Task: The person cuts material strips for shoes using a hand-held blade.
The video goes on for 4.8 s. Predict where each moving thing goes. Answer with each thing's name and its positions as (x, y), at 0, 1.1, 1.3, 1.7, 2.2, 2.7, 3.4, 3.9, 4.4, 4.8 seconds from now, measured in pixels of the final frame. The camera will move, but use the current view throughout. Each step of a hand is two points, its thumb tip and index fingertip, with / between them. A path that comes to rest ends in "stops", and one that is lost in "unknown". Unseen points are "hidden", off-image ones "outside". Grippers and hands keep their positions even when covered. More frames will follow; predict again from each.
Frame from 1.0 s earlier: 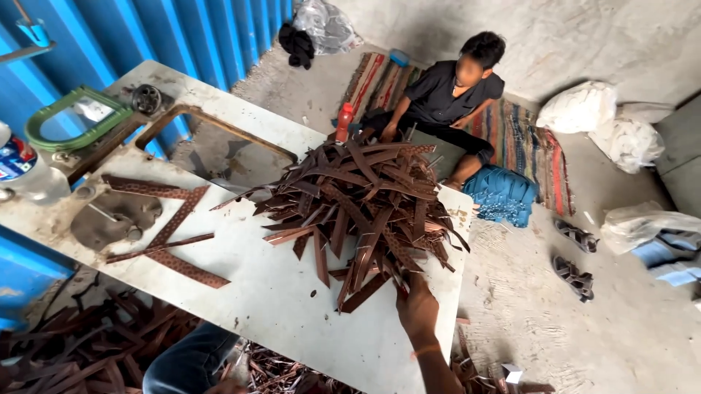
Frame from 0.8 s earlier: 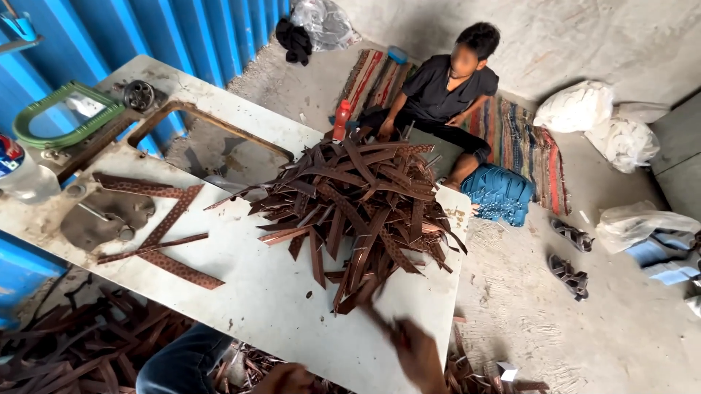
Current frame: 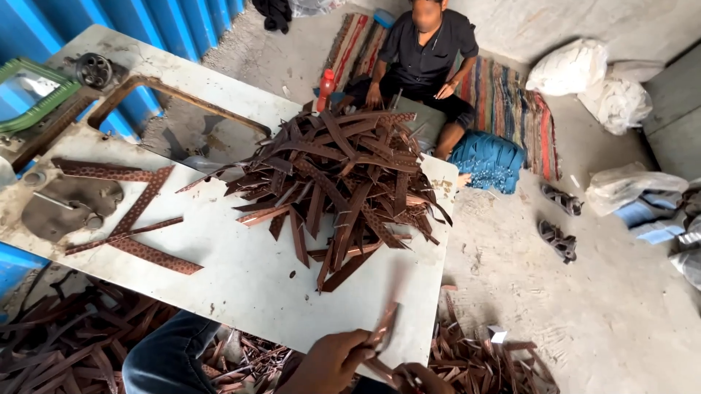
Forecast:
V-shaped brown sandal strap: (379, 334) (375, 312) (374, 312) (374, 313) (374, 315) (372, 318) stops
red-handled blade tool: (411, 380) (415, 347) (389, 352) (385, 352) (384, 351) (381, 346) (378, 347) (378, 343) stops
thin brown strip: hidden (383, 335) (333, 330) hidden hidden hidden (353, 347) (357, 349) (350, 345) (346, 340)
left hand: (372, 351)/(370, 340) (369, 340)/(367, 329) (371, 348)/(366, 330) (364, 332)/(359, 336) (363, 332)/(360, 336) (364, 335)/(359, 336) (360, 336)/(355, 335) (361, 340)/(356, 338) (356, 335)/(352, 334) (354, 333)/(351, 332)
right hand: (397, 376)/(398, 369) (400, 338)/(397, 341) (383, 346)/(379, 346) (379, 351)/(387, 356) (380, 351)/(394, 357) (375, 349)/(393, 358) (373, 350)/(387, 357) (368, 347)/(389, 356) (374, 350)/(391, 359) (369, 346)/(384, 355)

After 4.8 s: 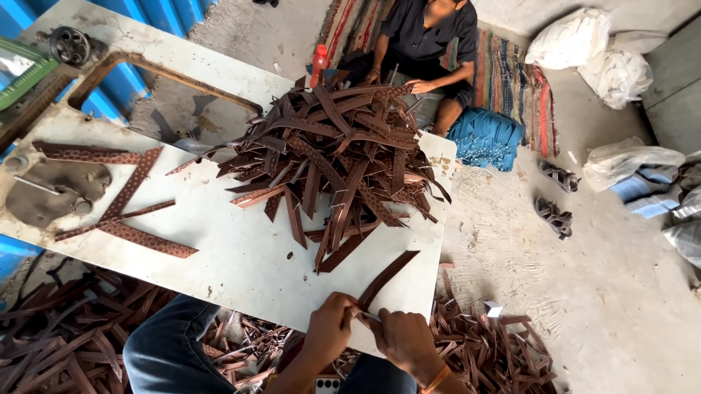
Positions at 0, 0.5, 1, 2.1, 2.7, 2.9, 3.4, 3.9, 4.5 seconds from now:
thin brown strip: (345, 317) (341, 313) (337, 312) (343, 286) (344, 287) (334, 286) (332, 285) (330, 286) (310, 286)
left hand: (353, 311)/(351, 310) (350, 308)/(350, 307) (348, 307)/(350, 308) (348, 306)/(342, 306) (349, 311)/(343, 309) (344, 307)/(338, 308) (342, 305)/(337, 307) (340, 303)/(336, 306) (321, 308)/(324, 308)

